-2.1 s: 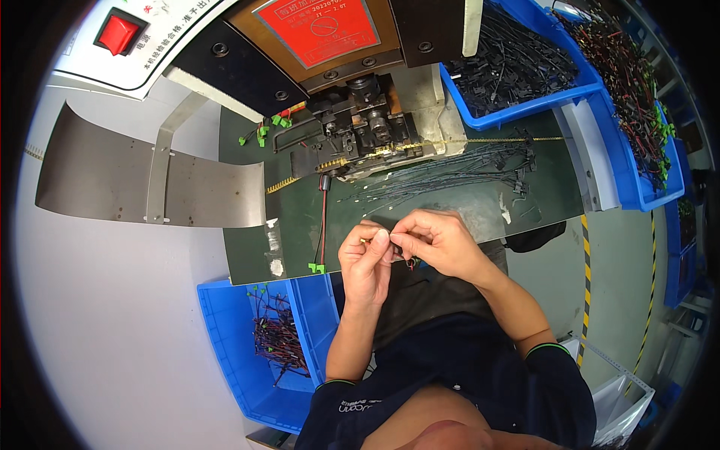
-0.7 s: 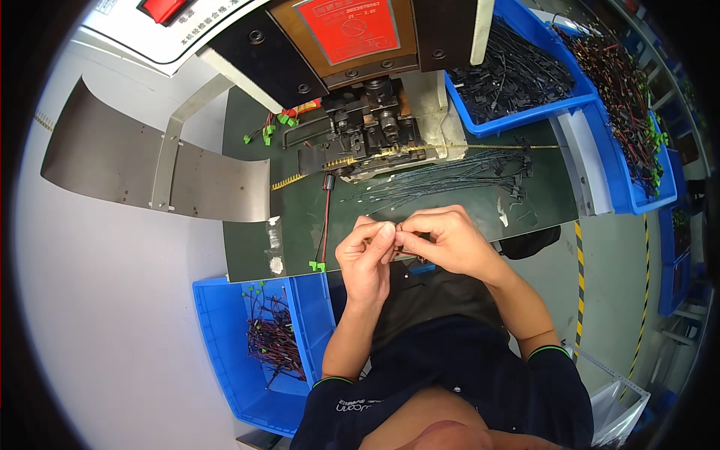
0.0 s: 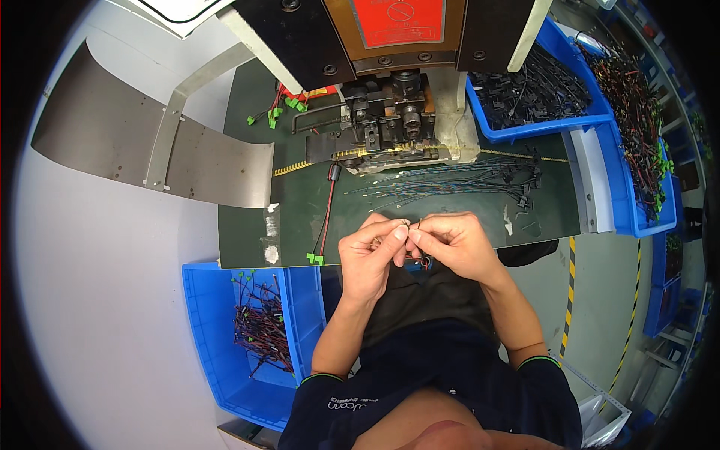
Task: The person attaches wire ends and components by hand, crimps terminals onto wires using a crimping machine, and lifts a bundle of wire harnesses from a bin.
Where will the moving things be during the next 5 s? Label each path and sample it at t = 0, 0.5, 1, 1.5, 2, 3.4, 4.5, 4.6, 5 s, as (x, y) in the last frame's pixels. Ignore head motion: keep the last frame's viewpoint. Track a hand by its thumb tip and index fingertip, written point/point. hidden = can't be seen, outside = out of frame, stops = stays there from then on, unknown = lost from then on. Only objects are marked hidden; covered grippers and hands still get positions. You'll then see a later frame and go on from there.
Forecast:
red and black wire harness with green connectors: (423, 260) (423, 260) (429, 248) (431, 228) (426, 223) hidden hidden hidden hidden
red and black wire harness with green connectors: (334, 175) (334, 175) (334, 175) (326, 189) (320, 212) (326, 270) (400, 268) stops
left hand: (401, 232)/(406, 221) (400, 229)/(406, 221) (390, 227)/(395, 222) (326, 215)/(328, 191) (333, 210)/(322, 194) (326, 267)/(318, 264) (355, 232)/(359, 222) (356, 232)/(358, 222) (362, 234)/(358, 230)
right hand: (415, 235)/(411, 243) (415, 236)/(411, 245) (420, 216)/(413, 220) (423, 169)/(411, 174) (417, 160)/(408, 167) (638, 145)/(643, 125) (405, 274)/(399, 259) stops

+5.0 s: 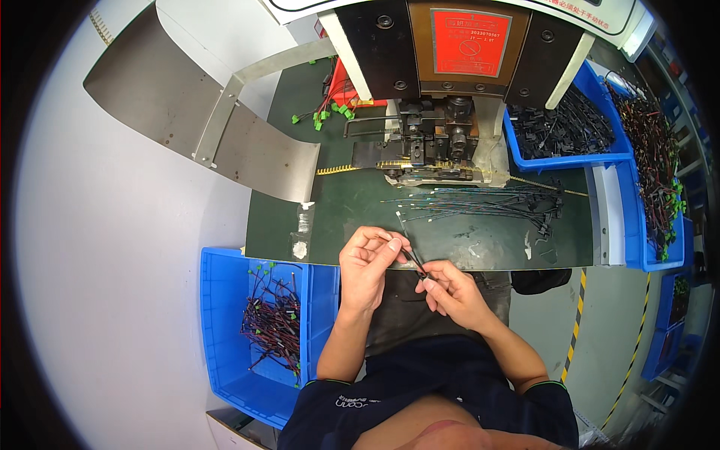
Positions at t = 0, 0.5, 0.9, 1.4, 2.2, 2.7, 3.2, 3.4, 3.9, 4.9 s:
red and black wire harness with green connectors: (425, 278) (427, 278) (426, 285) (425, 285) (394, 258) (386, 259) (375, 264) (391, 269) (423, 267) (414, 267)
thin black wire with connector: hidden hidden hidden hidden hidden hidden (547, 173) (551, 149) (441, 258) (424, 266)
left hand: (394, 241)/(390, 236) (395, 238)/(405, 230) (373, 236)/(387, 240) (394, 252)/(402, 244) (367, 241)/(364, 238) (360, 256)/(352, 255) (366, 251)/(361, 253) (376, 253)/(372, 255) (400, 253)/(404, 252) (398, 260)/(395, 248)
right hand: (428, 284)/(421, 268) (427, 285)/(422, 269) (412, 289)/(415, 280) (429, 276)/(421, 287) (470, 211)/(473, 205) (485, 204)/(487, 197) (557, 182)/(561, 177) (566, 184)/(569, 179) (425, 269)/(424, 253) (428, 268)/(427, 266)

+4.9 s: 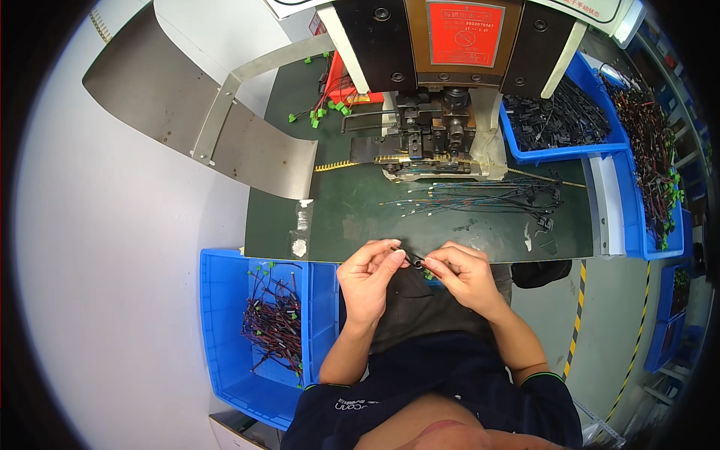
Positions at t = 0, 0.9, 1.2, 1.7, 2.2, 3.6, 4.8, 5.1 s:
red and black wire harness with green connectors: (415, 261) (429, 279) (436, 274) (435, 273) (440, 269) (446, 267) (450, 262) (453, 264)
thin black wire with connector: (425, 260) (443, 265) (451, 263) (444, 258) (447, 259) (454, 253) (466, 246) (462, 242)
left hand: (398, 255)/(395, 242) (411, 258)/(415, 256) (431, 269)/(433, 262) (432, 261)/(432, 252) (434, 260)/(436, 253) (435, 255)/(440, 244) (437, 255)/(439, 243) (467, 282)/(455, 253)
right hand: (429, 262)/(428, 260) (459, 261)/(448, 256) (461, 264)/(457, 251) (440, 266)/(439, 263) (445, 266)/(445, 261) (446, 262)/(444, 270) (454, 252)/(445, 256) (449, 244)/(444, 242)

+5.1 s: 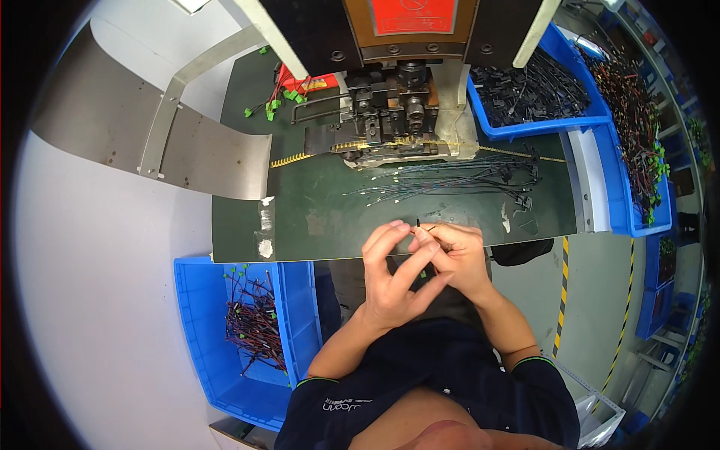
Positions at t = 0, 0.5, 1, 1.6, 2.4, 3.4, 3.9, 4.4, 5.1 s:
red and black wire harness with green connectors: (425, 253) (425, 255) (427, 247) (419, 219) (420, 219) (673, 172) hidden hidden hidden
left hand: (442, 272)/(425, 244) (406, 239)/(409, 223) (400, 228)/(397, 225) (368, 225)/(363, 220) unknown
right hand: (419, 233)/(414, 231) (414, 245)/(409, 244) (417, 212)/(408, 216) (415, 157)/(403, 165) (415, 159)/(405, 170) (680, 162)/(678, 177) (637, 201)/(647, 162) (573, 194)/(577, 183) (526, 212)/(528, 199)

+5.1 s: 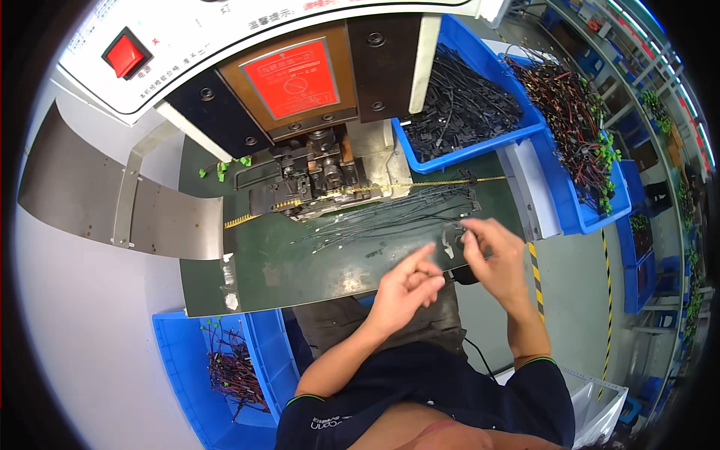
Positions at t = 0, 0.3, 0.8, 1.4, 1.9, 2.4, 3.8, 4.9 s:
thin black wire with connector: (433, 218) (392, 262) (382, 271) (383, 276) (394, 295) hidden hidden hidden
bundle of red and black harnesses with green connectors: hidden hidden hidden hidden hidden (235, 398) (256, 385) (210, 443)
left hand: (434, 279)/(437, 264) (429, 263)/(433, 252) (376, 268)/(381, 267) (308, 272)/(309, 267) (388, 302)/(388, 296) (237, 353)/(243, 349) (254, 375)/(255, 382) (193, 432)/(194, 435)
right hand: (468, 236)/(468, 224) (450, 270)/(449, 262) (430, 289)/(429, 287) (459, 277)/(458, 271) (398, 313)/(396, 306) (474, 224)/(475, 222) (372, 209)/(369, 203) (370, 213)/(366, 208)

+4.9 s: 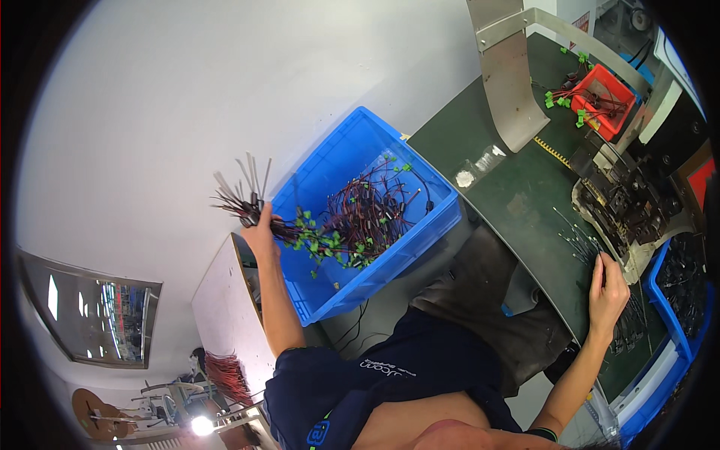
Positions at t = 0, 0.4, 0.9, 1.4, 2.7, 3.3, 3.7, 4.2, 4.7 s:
bundle of red and black harnesses with green connectors: (270, 223) (241, 204) (317, 140) (504, 163) (544, 185) (544, 185) (544, 185) (545, 177) (546, 176)
red and black wire harness with green connectors: hidden hidden hidden hidden (502, 175) (501, 294) (558, 308) (561, 320) (553, 312)
left hand: (272, 203)/(267, 204) (242, 179)/(235, 182) (334, 108)/(322, 114) (517, 127)/(519, 129) (474, 194)/(488, 181) (500, 305)/(494, 298) (561, 293)/(563, 289) (557, 221)/(568, 215) (524, 246)/(536, 235)
right hand: (601, 259)/(604, 254) (601, 259)/(603, 256) (595, 259)/(597, 256) (591, 263)/(595, 260) (618, 292)/(621, 291) (597, 315)/(593, 314) (549, 313)/(563, 298) (555, 319)/(568, 308) (542, 317)/(555, 303)

